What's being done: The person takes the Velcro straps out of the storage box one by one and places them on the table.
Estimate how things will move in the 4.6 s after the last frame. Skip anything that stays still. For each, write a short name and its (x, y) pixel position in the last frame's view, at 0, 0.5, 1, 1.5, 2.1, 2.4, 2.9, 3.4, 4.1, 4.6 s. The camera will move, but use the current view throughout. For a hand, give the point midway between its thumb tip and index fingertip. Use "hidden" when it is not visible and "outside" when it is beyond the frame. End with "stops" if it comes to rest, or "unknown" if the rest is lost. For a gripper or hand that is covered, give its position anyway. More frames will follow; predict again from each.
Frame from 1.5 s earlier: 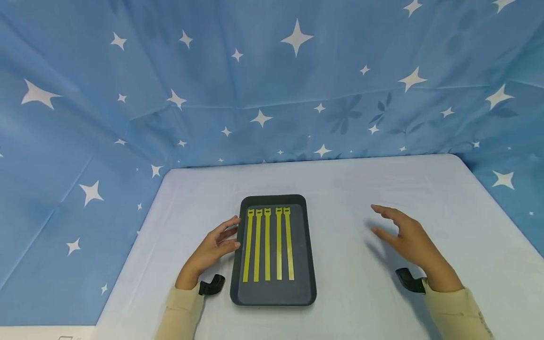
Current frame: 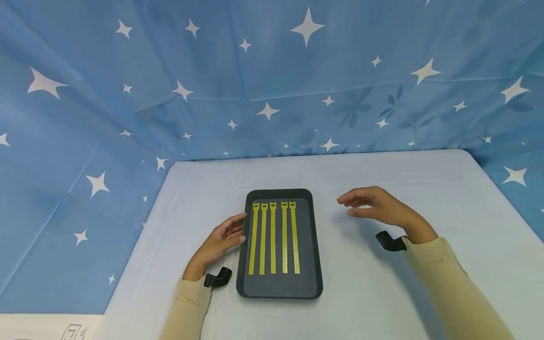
right hand: (348, 209) (334, 209) (317, 208) (306, 208) (287, 208) (275, 211) (263, 215) (258, 223) (257, 228) (256, 229)

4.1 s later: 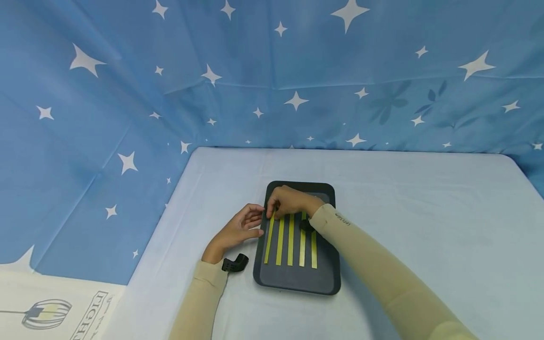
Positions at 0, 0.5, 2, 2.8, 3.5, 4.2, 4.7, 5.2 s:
yellow Velcro strap: (270, 229) (271, 229) (272, 182) (303, 182) (333, 188) (352, 207) (353, 222) (355, 228)
right hand: (275, 219) (275, 220) (286, 192) (305, 186) (335, 185) (354, 203) (356, 218) (358, 223)

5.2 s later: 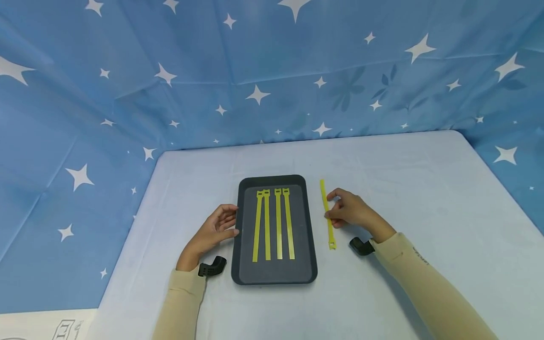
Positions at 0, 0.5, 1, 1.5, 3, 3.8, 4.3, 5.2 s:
yellow Velcro strap: (267, 225) (267, 225) (267, 225) (267, 225) (267, 225) (267, 225) (267, 225) (255, 228)
right hand: (330, 209) (332, 206) (329, 200) (322, 197) (286, 200) (267, 207) (262, 211) (258, 216)

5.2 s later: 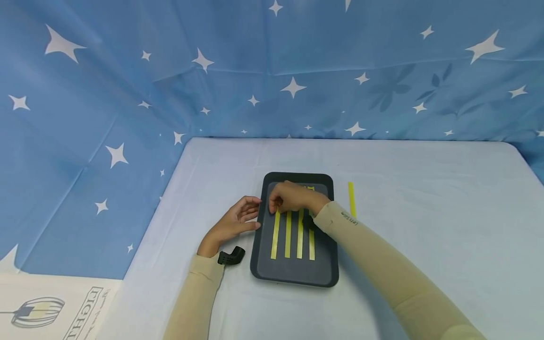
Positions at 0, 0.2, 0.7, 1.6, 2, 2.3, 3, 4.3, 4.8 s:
yellow Velcro strap: (276, 224) (276, 224) (276, 215) (280, 182) (293, 186) (306, 185) (340, 185) (374, 208) (375, 221)
right hand: (281, 212) (280, 213) (280, 204) (292, 192) (301, 192) (309, 187) (342, 185) (376, 205) (376, 217)

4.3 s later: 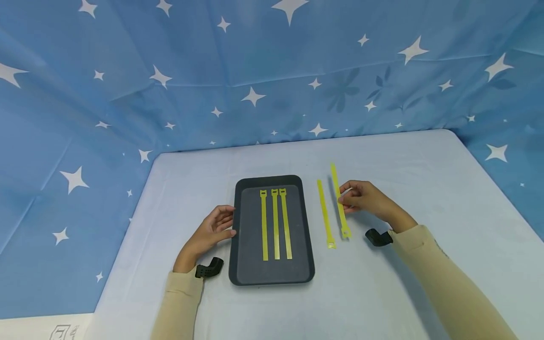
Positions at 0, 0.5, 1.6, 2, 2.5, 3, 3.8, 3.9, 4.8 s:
yellow Velcro strap: (339, 201) (342, 213) stops
right hand: (343, 198) (344, 209) (347, 204) (341, 196) (331, 196) (319, 196) (297, 199) (294, 199) (274, 203)

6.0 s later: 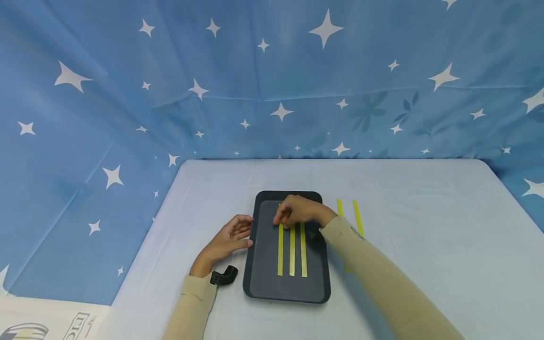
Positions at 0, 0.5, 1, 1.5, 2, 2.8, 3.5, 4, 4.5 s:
yellow Velcro strap: (280, 240) (279, 238) (274, 234) (267, 210) (278, 203) (306, 196) (338, 199) (352, 206) (365, 213)
right hand: (283, 227) (285, 227) (281, 227) (279, 210) (283, 204) (311, 199) (342, 202) (358, 209) (370, 215)

